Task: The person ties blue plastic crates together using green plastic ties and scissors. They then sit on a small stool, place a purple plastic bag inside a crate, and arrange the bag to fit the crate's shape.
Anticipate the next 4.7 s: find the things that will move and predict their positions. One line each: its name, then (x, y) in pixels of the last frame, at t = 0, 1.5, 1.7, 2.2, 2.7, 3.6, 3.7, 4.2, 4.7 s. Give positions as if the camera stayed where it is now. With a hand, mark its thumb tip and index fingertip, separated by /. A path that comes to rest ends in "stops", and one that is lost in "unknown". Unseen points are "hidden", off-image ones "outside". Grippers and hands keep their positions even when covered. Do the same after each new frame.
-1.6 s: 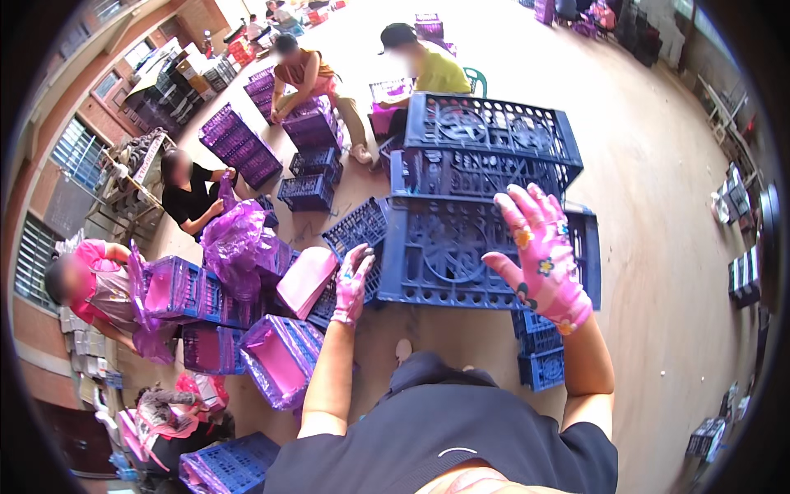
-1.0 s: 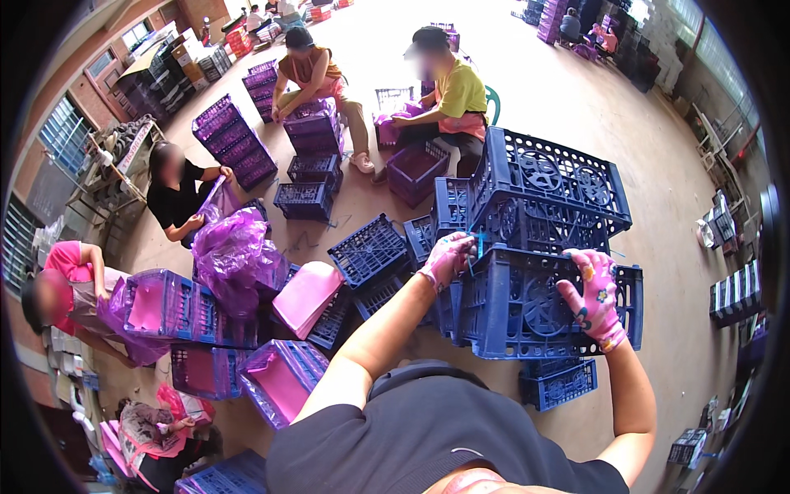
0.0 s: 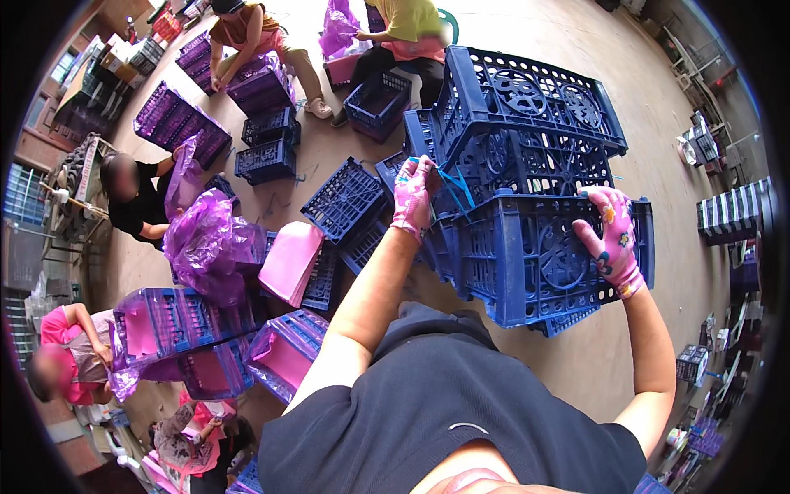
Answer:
bundle of blue crates with blue ties: (537, 185) (537, 170) (542, 173) (555, 172) (569, 154) (609, 224) (605, 226) (579, 226) (568, 221)
left hand: (427, 160)/(429, 164) (442, 172)/(451, 171) (438, 185)/(433, 173) (451, 255)/(461, 237) (491, 274)/(502, 264) (583, 338)/(582, 332) (581, 340)/(585, 336) (579, 341)/(594, 337) (577, 342)/(594, 336)
right hand: (579, 224)/(589, 194) (616, 212)/(616, 171) (675, 208)/(677, 185) (647, 185)/(633, 163) (620, 92)/(595, 67) (597, 126)/(582, 105) (588, 129)/(567, 109) (533, 96)/(520, 95) (530, 127)/(513, 109)

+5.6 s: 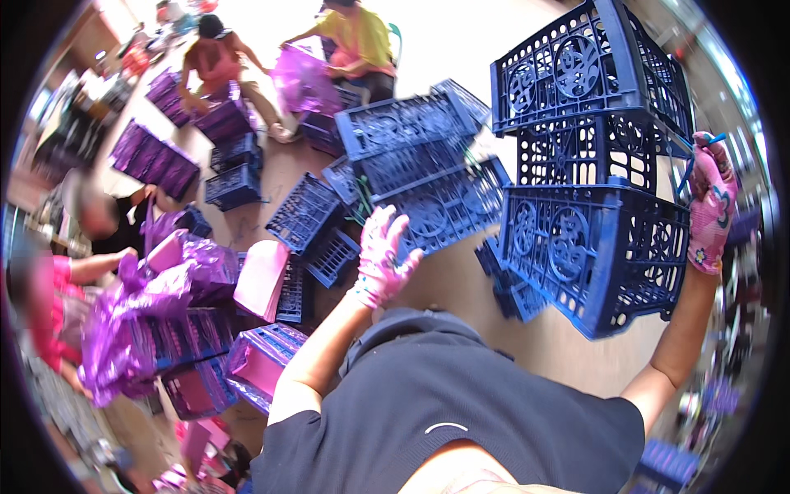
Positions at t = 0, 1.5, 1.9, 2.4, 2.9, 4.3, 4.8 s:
bundle of blue crates with blue ties: (592, 167) (562, 252) (560, 245) (572, 222) stops
left hand: (419, 255)/(406, 220) (403, 214)/(383, 191) (407, 218)/(386, 194) (405, 217)/(388, 193) (399, 220)/(384, 199) (450, 165)/(447, 159) (455, 168)/(447, 175)
right hand: (701, 149)/(698, 133) (576, 255)/(576, 245) (580, 245)/(584, 234) (479, 165)/(473, 172) (471, 167)/(472, 172) (471, 167)/(465, 167) (463, 168)/(462, 171)

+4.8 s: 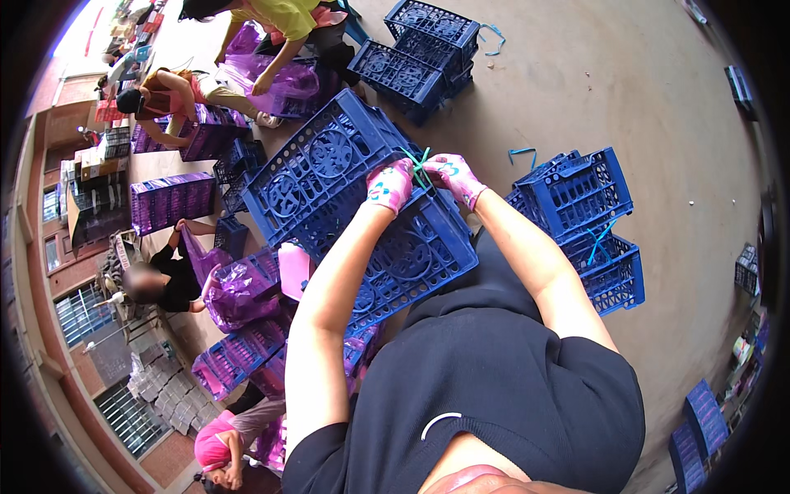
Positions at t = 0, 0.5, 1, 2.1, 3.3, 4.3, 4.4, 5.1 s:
green plastic tie: hidden hidden hidden hidden (326, 247) (322, 238) (322, 234) (323, 230)
left hand: (412, 168)/(407, 176) (418, 176)/(416, 179) (422, 171)/(419, 172) (326, 252)/(322, 239) (310, 236)/(315, 243) (328, 243)/(326, 237) stops
right hand: (423, 164)/(424, 167) (430, 164)/(431, 166) (452, 151)/(456, 155) (438, 152)/(433, 148) (327, 219)/(307, 189) (313, 253)/(318, 243) (314, 247)/(319, 239) (318, 238)/(323, 231)

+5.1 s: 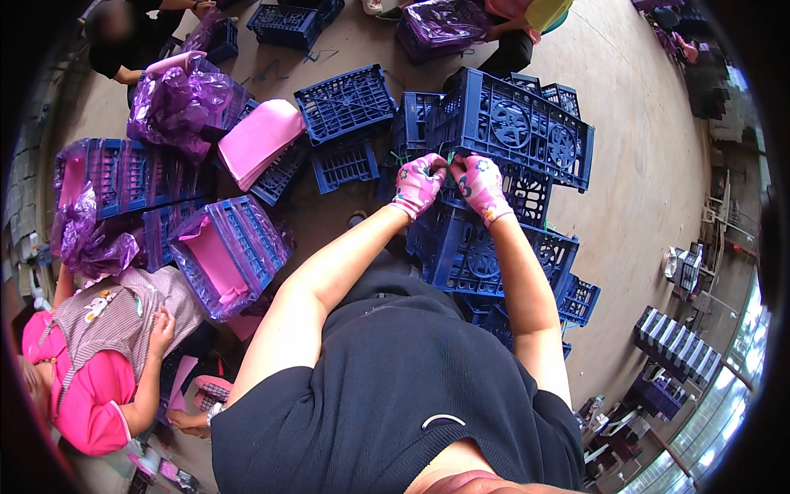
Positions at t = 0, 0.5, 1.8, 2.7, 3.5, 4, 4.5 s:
left hand: (442, 170)/(444, 163) (441, 167)/(439, 160) (444, 158)/(447, 158) (439, 166)/(434, 162) (430, 168)/(428, 167) (428, 167)/(425, 164) (433, 170)/(427, 161)
right hand: (453, 166)/(456, 164) (455, 165)/(455, 163) (446, 159)/(448, 157) (446, 160)/(447, 155) (437, 164)/(440, 165) (433, 167)/(439, 166) (437, 164)/(438, 158)

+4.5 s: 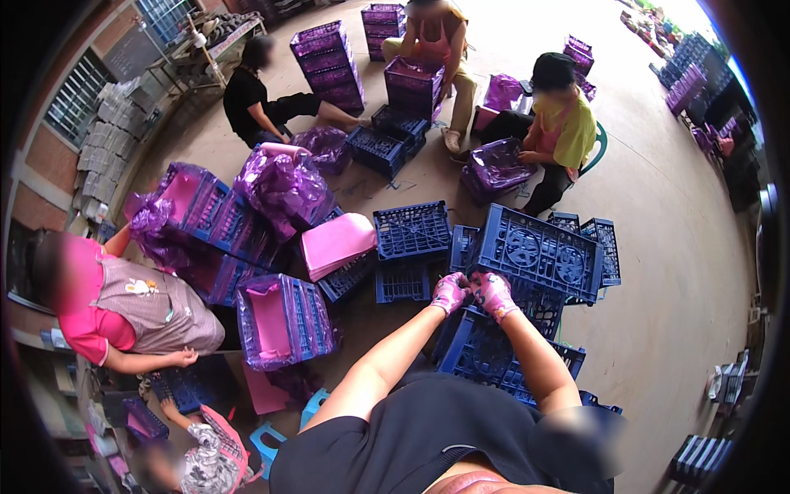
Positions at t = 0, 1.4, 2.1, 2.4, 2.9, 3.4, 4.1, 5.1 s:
scissors with red and orange handles: hidden hidden hidden hidden hidden (226, 127) (254, 156) (390, 274)
left hand: (469, 290)/(465, 283) (465, 276)/(467, 272) (465, 283)/(463, 274) (359, 264)/(363, 265) (284, 193)/(288, 195) (256, 167)/(252, 172) (239, 144)/(241, 143) (368, 218)/(375, 236)
right hand: (471, 284)/(473, 280) (471, 286)/(475, 275) (481, 285)/(486, 276) (488, 293)/(490, 272) (488, 297)/(498, 275) (498, 299)/(504, 292) (491, 307)/(499, 298) (392, 307)/(398, 298)

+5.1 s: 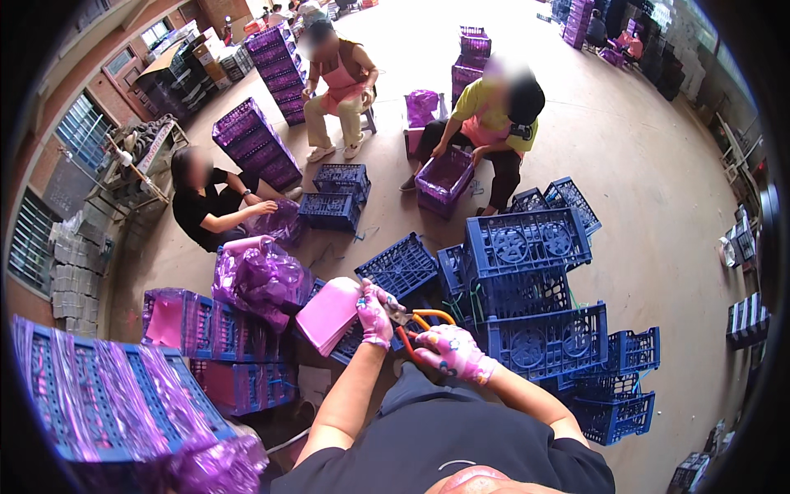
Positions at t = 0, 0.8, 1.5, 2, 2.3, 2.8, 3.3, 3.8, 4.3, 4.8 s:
bundle of blue crates with green ties: (533, 294) (533, 294) (533, 294) (533, 294) (533, 294) (533, 294) (527, 291) (420, 320) (319, 399) (291, 413)
scissors with red and orange handles: (413, 325) (439, 323) (453, 348) (461, 332) (456, 338) (574, 381) (570, 372) (524, 358) (374, 357) (330, 373)
green plastic tie: (478, 304) (478, 304) (478, 304) (480, 301) (456, 277) (457, 285) (444, 278) hidden hidden hidden
left hand: (363, 282)/(377, 295) (398, 262)/(430, 272) (475, 294)/(472, 294) (472, 296)/(471, 298) (447, 268)/(451, 270) (514, 287)/(520, 264) (525, 260)/(526, 257) (352, 340)/(349, 324) (273, 432)/(263, 424) (258, 453)/(247, 448)
right hand: (424, 352)/(425, 341) (434, 353)/(444, 328) (471, 357)/(449, 359) (481, 335)/(456, 342) (467, 348)/(447, 354) (566, 387)/(579, 383) (568, 368)/(568, 364) (528, 337)/(537, 313) (386, 353)/(381, 336) (340, 380)/(339, 361)

